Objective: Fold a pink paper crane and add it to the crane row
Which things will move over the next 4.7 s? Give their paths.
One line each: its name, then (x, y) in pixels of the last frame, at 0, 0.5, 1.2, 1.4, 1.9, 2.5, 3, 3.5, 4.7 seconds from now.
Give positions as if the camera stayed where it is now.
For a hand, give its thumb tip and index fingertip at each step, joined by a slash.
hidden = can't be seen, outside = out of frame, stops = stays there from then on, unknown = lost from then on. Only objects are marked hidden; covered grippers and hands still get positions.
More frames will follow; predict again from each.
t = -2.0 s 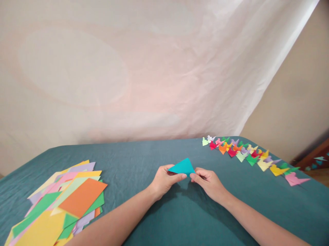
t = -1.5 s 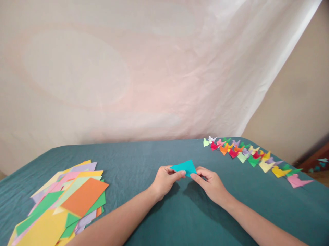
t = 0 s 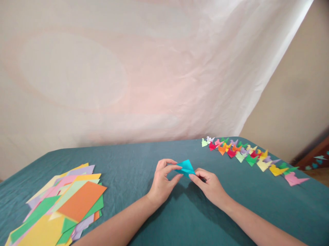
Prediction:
teal origami paper: (186, 169) (188, 174) (185, 177) (185, 180) (183, 180) stops
left hand: (181, 175)/(182, 169) (179, 178)/(183, 178) (176, 179)/(180, 176) (180, 185)/(185, 183) (180, 186)/(181, 190) (182, 189)/(185, 177) (194, 211)/(190, 183) unknown
right hand: (192, 176)/(197, 186) (201, 171)/(194, 169) (195, 181)/(188, 182) (194, 184)/(187, 185) (193, 188)/(190, 192) (188, 176)/(191, 183) (189, 175)/(192, 181) (189, 175)/(192, 180) (190, 179)/(181, 175)

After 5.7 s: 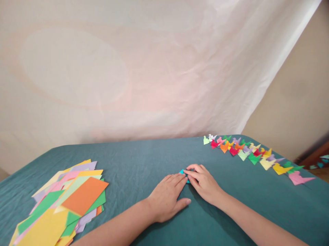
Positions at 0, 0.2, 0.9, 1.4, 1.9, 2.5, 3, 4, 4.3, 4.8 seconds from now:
left hand: (190, 203)/(190, 180) (188, 199)/(189, 180) (187, 196)/(189, 181) (187, 195)/(190, 180) (189, 197)/(189, 181) (189, 198)/(189, 180) (188, 199)/(189, 181) (182, 196)/(180, 188) (175, 194)/(173, 189) (170, 186)/(171, 188)
right hand: (190, 176)/(182, 172) (190, 176)/(182, 171) (191, 176)/(184, 172) (193, 190)/(185, 185) (196, 189)/(189, 187) (212, 183)/(204, 188) (196, 189)/(187, 185) (195, 188)/(188, 186) (195, 188)/(188, 186) (197, 187)/(193, 189)

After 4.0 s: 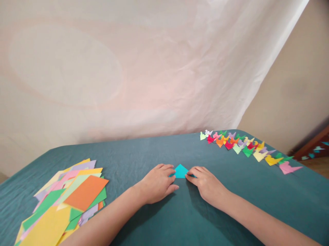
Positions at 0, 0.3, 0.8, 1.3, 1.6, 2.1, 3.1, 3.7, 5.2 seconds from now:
left hand: (179, 189)/(177, 182) (172, 187)/(170, 183) (167, 180)/(168, 182) (173, 180)/(172, 176) (172, 180)/(173, 180) (171, 176)/(175, 179) (176, 183)/(181, 184) (176, 182)/(179, 182) (185, 192)/(188, 178)
right hand: (191, 181)/(184, 179) (191, 181)/(185, 180) (193, 180)/(190, 182) (197, 178)/(189, 177) (193, 179)/(190, 172) (193, 177)/(190, 170) (197, 175)/(189, 176) (198, 176)/(188, 178) (191, 173)/(193, 179)

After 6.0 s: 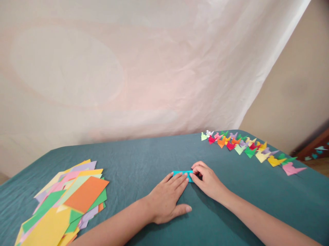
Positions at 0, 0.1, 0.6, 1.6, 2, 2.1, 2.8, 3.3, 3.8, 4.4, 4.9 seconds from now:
right hand: (193, 174)/(195, 179) (193, 174)/(195, 179) (194, 175)/(189, 173) (193, 172)/(192, 174) (193, 172)/(193, 174) (193, 172)/(192, 174) (194, 173)/(193, 174) (194, 172)/(192, 174) (193, 178)/(188, 178) (194, 182)/(187, 181) (195, 190)/(183, 181)

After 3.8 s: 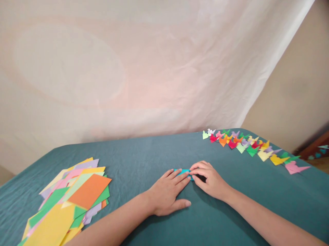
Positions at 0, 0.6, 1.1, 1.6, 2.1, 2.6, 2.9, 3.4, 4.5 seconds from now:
right hand: (195, 176)/(190, 176) (195, 180)/(189, 179) (196, 187)/(185, 179) (200, 184)/(192, 184) (204, 184)/(197, 188) (198, 178)/(190, 176) (195, 182)/(187, 179) (194, 182)/(187, 180) (195, 179)/(189, 169)

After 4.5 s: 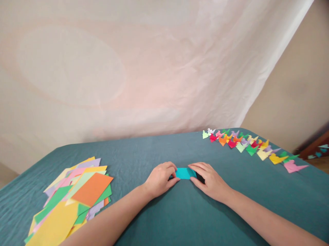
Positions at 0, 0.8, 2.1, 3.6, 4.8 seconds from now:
left hand: (179, 179)/(176, 179) (179, 179)/(183, 171) (182, 185)/(179, 187) (179, 178)/(177, 181) unknown
right hand: (195, 177)/(188, 168) (195, 180)/(192, 177) (200, 172)/(196, 182) (196, 174)/(202, 183) (194, 173)/(191, 170)

